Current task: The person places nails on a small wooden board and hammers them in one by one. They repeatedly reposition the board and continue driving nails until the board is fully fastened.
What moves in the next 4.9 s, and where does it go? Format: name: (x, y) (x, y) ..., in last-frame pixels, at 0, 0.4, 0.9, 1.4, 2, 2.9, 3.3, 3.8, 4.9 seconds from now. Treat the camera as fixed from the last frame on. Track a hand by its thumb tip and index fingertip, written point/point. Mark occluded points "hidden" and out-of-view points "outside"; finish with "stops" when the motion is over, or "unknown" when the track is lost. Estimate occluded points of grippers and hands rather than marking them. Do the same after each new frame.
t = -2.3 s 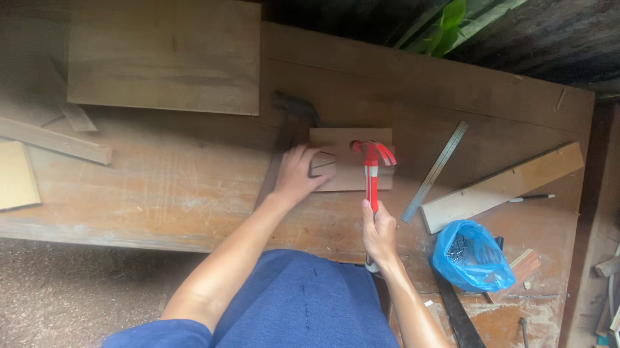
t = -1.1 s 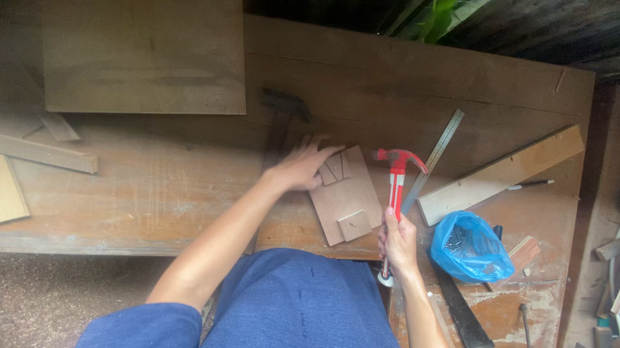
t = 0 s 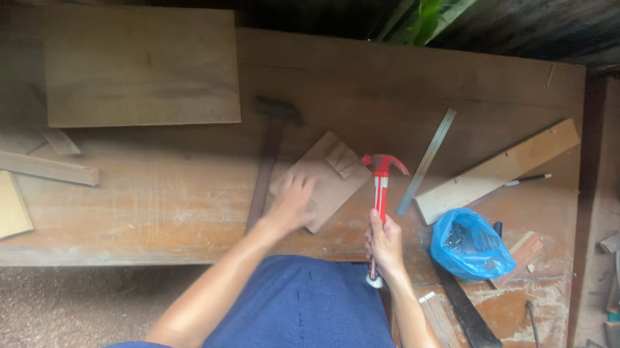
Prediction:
red claw hammer: (380, 201) (384, 199) (382, 207) (386, 207) (380, 202) (377, 205) (405, 181) (386, 198) (372, 206)
small wooden board with two blocks: (322, 182) (320, 176) (320, 174) (311, 165) (310, 165) (308, 170) (311, 165) (308, 172) (308, 166)
left hand: (314, 214)/(317, 176) (349, 195)/(344, 156) (350, 195)/(341, 154) (340, 185)/(341, 154) (340, 186)/(342, 156) (338, 189)/(341, 155) stops
right hand: (374, 207)/(370, 223) (378, 209)/(372, 222) (378, 215)/(372, 229) (385, 215)/(378, 232) (382, 207)/(380, 225) (380, 207)/(378, 217) (397, 201)/(391, 217) (387, 201)/(386, 214) (372, 217)/(376, 219)

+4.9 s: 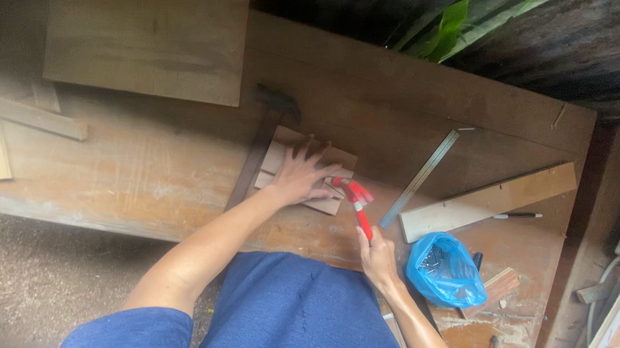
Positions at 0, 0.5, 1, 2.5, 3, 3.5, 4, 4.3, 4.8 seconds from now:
red claw hammer: (363, 220) (367, 228) (380, 231) (366, 223) (385, 206) (388, 195) stops
small wooden board with two blocks: (305, 170) (308, 169) (310, 170) (311, 166) (310, 173) (316, 181) (319, 182) (327, 174) (325, 190)
left hand: (329, 197)/(339, 165) (329, 199)/(340, 166) (331, 200)/(341, 166) (330, 196)/(343, 165) (300, 195)/(307, 145) (285, 195)/(294, 154) (288, 194)/(293, 160) (297, 183)/(279, 142) (280, 224)/(295, 191)
right hand: (361, 231)/(364, 234) (358, 234)/(363, 231) (367, 234)/(369, 231) (357, 236)/(359, 240) (376, 215)/(378, 218) (376, 204)/(389, 199) (333, 204)/(361, 174) (337, 205)/(372, 175) (363, 229)/(362, 200)

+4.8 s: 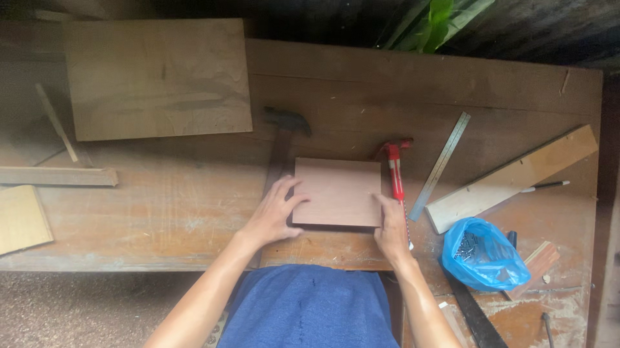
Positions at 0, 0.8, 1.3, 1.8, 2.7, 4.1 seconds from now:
small wooden board with two blocks: (337, 192) (333, 186) (334, 186) (333, 187) (341, 162) (340, 185)
left hand: (298, 233)/(307, 199) (302, 191)/(280, 163) (299, 197)/(291, 168) (298, 200)/(294, 168) (273, 136)/(286, 143) (311, 173)/(301, 165)
right hand: (381, 225)/(375, 196) (369, 199)/(385, 182) (365, 199)/(380, 184) (366, 196)/(380, 178) (377, 182)/(376, 175) (380, 182)/(373, 196)

